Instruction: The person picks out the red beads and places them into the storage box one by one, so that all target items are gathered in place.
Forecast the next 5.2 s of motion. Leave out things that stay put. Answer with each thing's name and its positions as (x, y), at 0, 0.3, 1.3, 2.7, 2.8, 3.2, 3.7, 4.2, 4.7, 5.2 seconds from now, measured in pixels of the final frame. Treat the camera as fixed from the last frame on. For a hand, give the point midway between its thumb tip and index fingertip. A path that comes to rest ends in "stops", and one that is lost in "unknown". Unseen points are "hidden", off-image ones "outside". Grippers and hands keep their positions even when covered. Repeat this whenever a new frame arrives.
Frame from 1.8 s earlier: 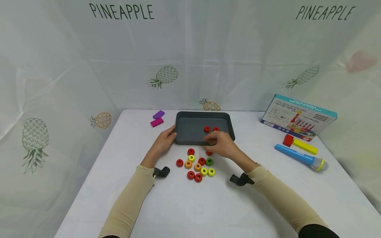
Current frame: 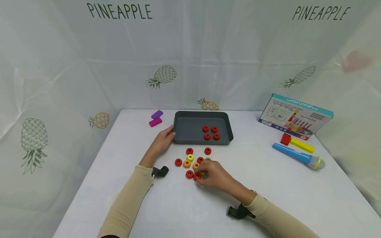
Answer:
red bead: (197, 177) (197, 177) (196, 177) (201, 156) (201, 155) (200, 148) (199, 143) (199, 139) (198, 135) (196, 135)
right hand: (195, 180) (195, 180) (195, 182) (201, 159) (201, 157) (200, 150) (199, 146) (199, 142) (198, 136) (197, 135)

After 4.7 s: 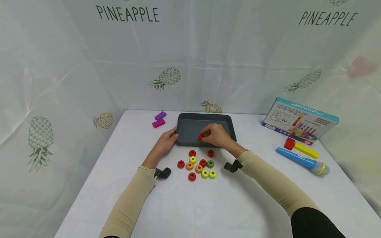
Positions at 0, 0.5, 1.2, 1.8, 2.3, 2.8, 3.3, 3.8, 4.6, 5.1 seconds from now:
right hand: (201, 138) (200, 137) (201, 138) (201, 138) (201, 137) (200, 143) (197, 154) (195, 162) (190, 177) (190, 179)

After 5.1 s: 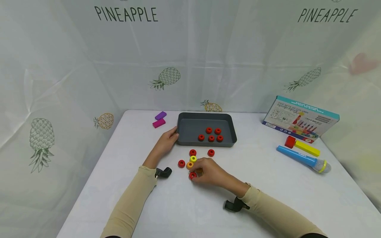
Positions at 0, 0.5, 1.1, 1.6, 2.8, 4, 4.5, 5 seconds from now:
red bead: (192, 176) (193, 176) (192, 176) (193, 167) (196, 150) (197, 135) (196, 132) (197, 130)
right hand: (191, 178) (191, 179) (191, 179) (193, 171) (195, 153) (196, 137) (196, 133) (197, 129)

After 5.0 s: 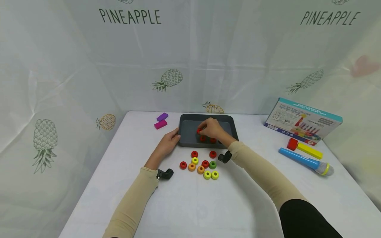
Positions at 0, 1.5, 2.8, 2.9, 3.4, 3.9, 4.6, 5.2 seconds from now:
red bead: (183, 165) (183, 165) (183, 165) (183, 165) (184, 165) (183, 165) (183, 162) (185, 155)
right hand: (199, 131) (200, 129) (182, 162) (181, 164) (181, 168) (182, 168) (182, 165) (184, 158)

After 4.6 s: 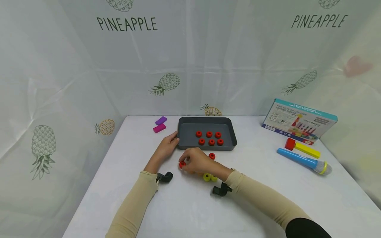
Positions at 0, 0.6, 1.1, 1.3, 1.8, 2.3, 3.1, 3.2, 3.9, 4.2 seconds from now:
red bead: (182, 165) (184, 158) (186, 150) (189, 146) (191, 140) stops
right hand: (181, 167) (183, 160) (186, 152) (187, 148) (190, 142) (191, 141) (192, 142) (192, 141) (196, 147) (197, 151)

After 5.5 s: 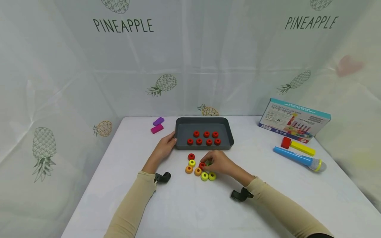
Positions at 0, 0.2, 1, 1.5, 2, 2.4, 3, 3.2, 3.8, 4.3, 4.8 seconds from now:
red bead: (202, 165) (202, 165) (201, 154) (200, 144) (201, 136) (202, 130) stops
right hand: (202, 169) (202, 169) (202, 157) (201, 146) (202, 137) (202, 132) (204, 128) (204, 129) (204, 128) (202, 134) (195, 148)

